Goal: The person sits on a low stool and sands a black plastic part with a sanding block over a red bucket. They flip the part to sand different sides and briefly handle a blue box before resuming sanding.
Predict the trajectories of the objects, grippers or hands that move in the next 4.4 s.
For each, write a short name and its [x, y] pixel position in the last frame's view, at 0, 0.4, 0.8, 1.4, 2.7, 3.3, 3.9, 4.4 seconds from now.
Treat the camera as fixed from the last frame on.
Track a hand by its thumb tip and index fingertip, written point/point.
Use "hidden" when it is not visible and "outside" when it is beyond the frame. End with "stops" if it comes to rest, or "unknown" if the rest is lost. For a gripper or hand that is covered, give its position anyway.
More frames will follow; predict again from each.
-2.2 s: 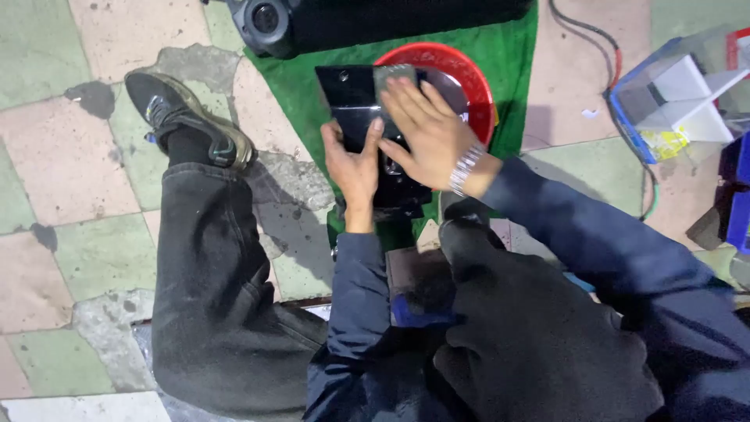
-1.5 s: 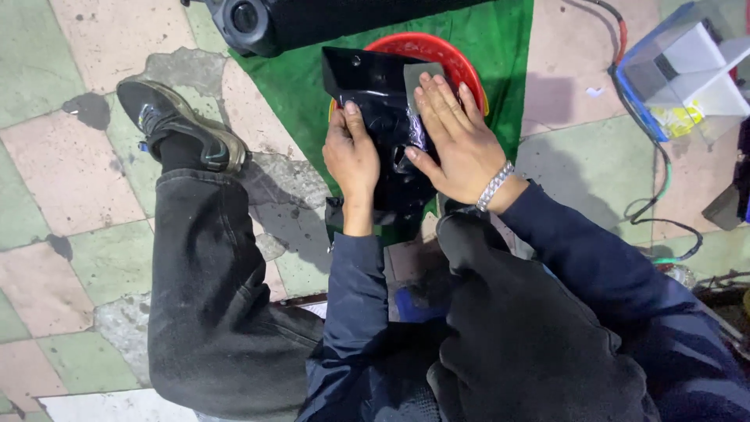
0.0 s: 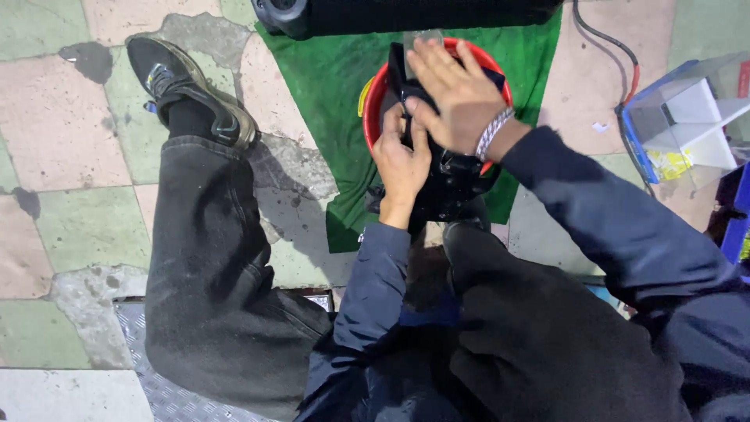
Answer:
glossy black plastic part: [443, 150] [450, 160] [451, 158] [448, 129] [447, 130] [454, 127] [458, 128] [459, 131]
grey sanding pad: [422, 41] [405, 47] [412, 48] [495, 84] [499, 79] [513, 90] [514, 124] [494, 101]
left hand: [418, 121]/[407, 105] [421, 121]/[404, 101] [407, 114]/[415, 106] [426, 114]/[416, 105] [423, 105]/[420, 118] [423, 110]/[429, 125] [424, 104]/[428, 122] [440, 105]/[431, 127]
right hand: [414, 105]/[412, 51] [401, 117]/[398, 59] [399, 112]/[405, 60] [469, 138]/[491, 89] [469, 130]/[495, 84] [465, 148]/[523, 93] [499, 178]/[515, 132] [450, 181]/[489, 109]

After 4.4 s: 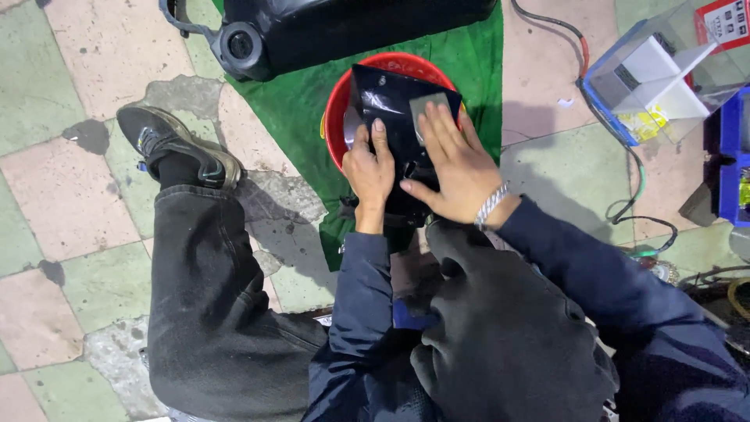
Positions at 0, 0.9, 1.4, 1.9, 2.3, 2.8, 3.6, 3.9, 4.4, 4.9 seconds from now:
glossy black plastic part: [403, 141] [410, 164] [413, 153] [412, 139] [414, 154] [416, 155] [412, 158] [418, 165] [403, 136] [403, 132]
grey sanding pad: [427, 108] [364, 76] [348, 63] [346, 60] hidden hidden [369, 97] [393, 92] [431, 85] [433, 75]
left hand: [378, 121]/[379, 142] [391, 143]/[370, 132] [396, 137]/[372, 130] [397, 137]/[373, 142] [397, 139]/[374, 129] [398, 139]/[375, 128] [399, 142]/[375, 125] [399, 141]/[373, 127] [396, 135]/[373, 133] [395, 130]/[373, 137]
right hand: [403, 188]/[424, 116] [375, 136]/[358, 87] [367, 118]/[345, 86] [367, 96]/[348, 86] [381, 127]/[356, 118] [386, 130]/[359, 119] [392, 150]/[361, 115] [367, 111]/[348, 65] [425, 137]/[429, 90] [414, 125]/[430, 78]

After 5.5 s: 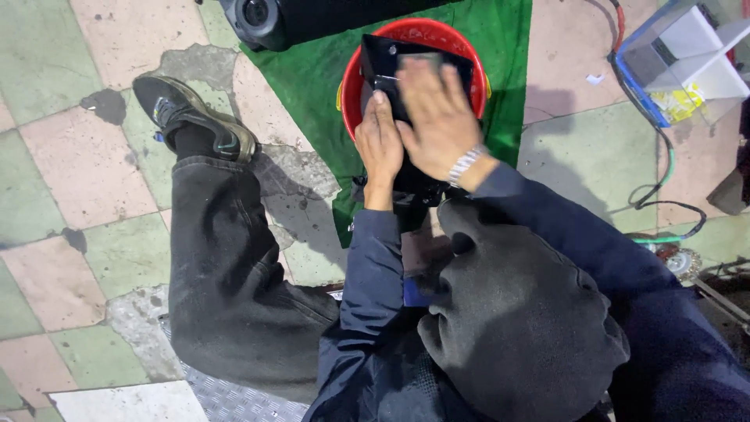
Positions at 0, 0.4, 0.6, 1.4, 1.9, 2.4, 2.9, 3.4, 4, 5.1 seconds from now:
glossy black plastic part: [401, 111] [401, 124] [408, 141] [421, 119] [412, 115] [402, 114] [396, 124] [420, 116] [416, 113] [409, 111]
grey sanding pad: [420, 63] [422, 72] [402, 67] [465, 93] [449, 104] [421, 94] [388, 64] [462, 85] [459, 88] [441, 70]
left hand: [379, 100]/[389, 99] [363, 105]/[385, 97] [358, 104]/[381, 98] [393, 92]/[388, 117] [381, 90]/[390, 112] [357, 101]/[382, 94] [352, 102]/[367, 87] [394, 90]/[393, 112] [389, 90]/[389, 113] [359, 86]/[390, 105]
right hand: [400, 125]/[404, 70] [408, 129]/[403, 82] [400, 126]/[388, 78] [446, 154]/[455, 101] [424, 167]/[428, 117] [419, 154]/[405, 110] [389, 129]/[373, 80] [438, 148]/[448, 95] [429, 150]/[449, 92] [429, 134]/[427, 80]

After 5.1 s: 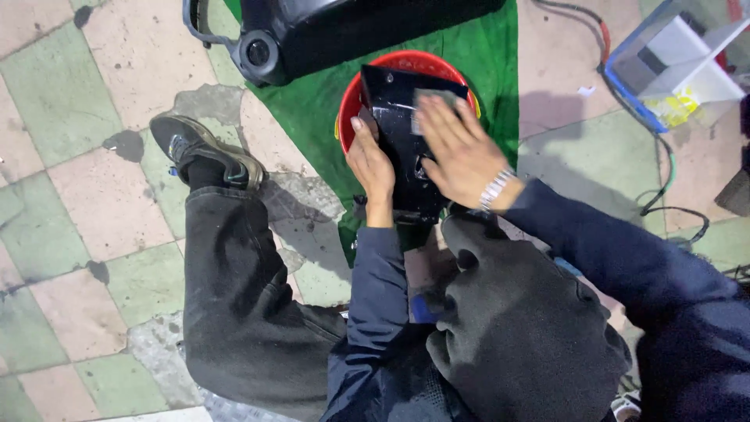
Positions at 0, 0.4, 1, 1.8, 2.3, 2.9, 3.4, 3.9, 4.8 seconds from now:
glossy black plastic part: [404, 141] [403, 148] [412, 143] [411, 140] [405, 141] [405, 162] [405, 158] [413, 156] [419, 139]
grey sanding pad: [431, 101] [405, 98] [448, 103] [456, 116] [436, 106] [412, 85] [388, 84] [396, 82] [455, 93]
left hand: [354, 122]/[387, 136] [354, 121]/[386, 130] [383, 123]/[390, 133] [383, 121]/[389, 136] [378, 122]/[386, 136] [355, 129]/[381, 126] [352, 125]/[381, 119] [349, 127]/[374, 121] [393, 117]/[395, 142]
right hand: [426, 161]/[418, 112] [397, 155]/[390, 109] [420, 158]/[448, 100] [418, 171]/[456, 119] [407, 164]/[430, 104] [397, 147]/[395, 93] [394, 136]/[376, 91] [403, 140]/[380, 101] [440, 154]/[449, 95]

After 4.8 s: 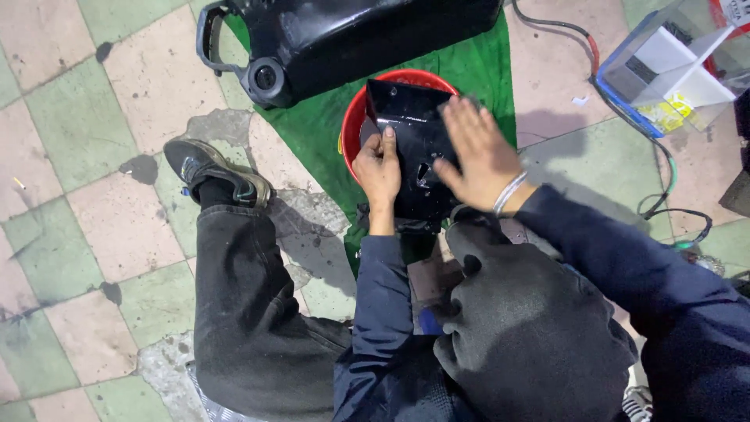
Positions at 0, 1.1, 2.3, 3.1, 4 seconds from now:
glossy black plastic part: [416, 150] [415, 151] [421, 150] [373, 121] [360, 168]
grey sanding pad: [449, 105] hidden [439, 116] [436, 127] [417, 131]
left hand: [391, 130]/[394, 153] [389, 129]/[392, 156] [393, 138]/[399, 148] [333, 141]/[341, 149] [396, 201]/[397, 217]
right hand: [436, 163]/[443, 107] [425, 142]/[464, 91] [454, 178]/[427, 134] [432, 207]/[410, 152] [444, 171]/[413, 140]

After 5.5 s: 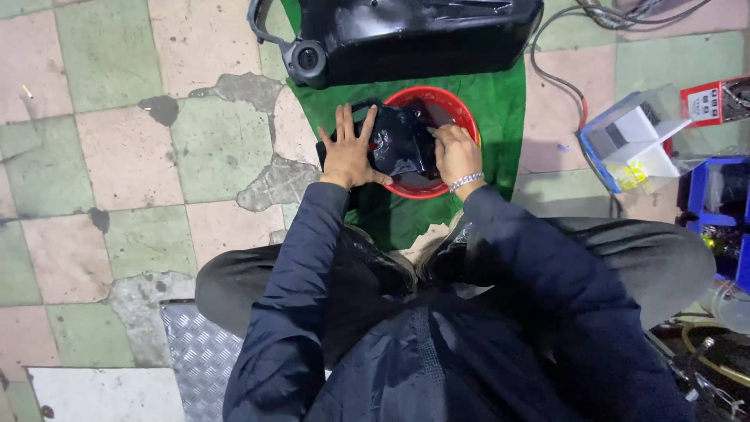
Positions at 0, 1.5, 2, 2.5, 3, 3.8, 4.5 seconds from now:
glossy black plastic part: [389, 141] [407, 138] [413, 133] [415, 137] [412, 135] [430, 137] [444, 120]
grey sanding pad: [435, 132] [434, 116] [455, 124] [452, 103] [439, 105] [481, 149] [435, 149]
left hand: [387, 188]/[373, 105] [422, 187]/[394, 117] [414, 189]/[385, 113] [421, 192]/[390, 117] [421, 192]/[391, 117] [426, 191]/[394, 116] [427, 163]/[419, 141]
right hand: [437, 142]/[432, 135] [418, 157]/[423, 119] [429, 159]/[455, 124] [430, 137]/[451, 105] [404, 145]/[430, 106] [448, 173]/[472, 149] [449, 154]/[454, 127]

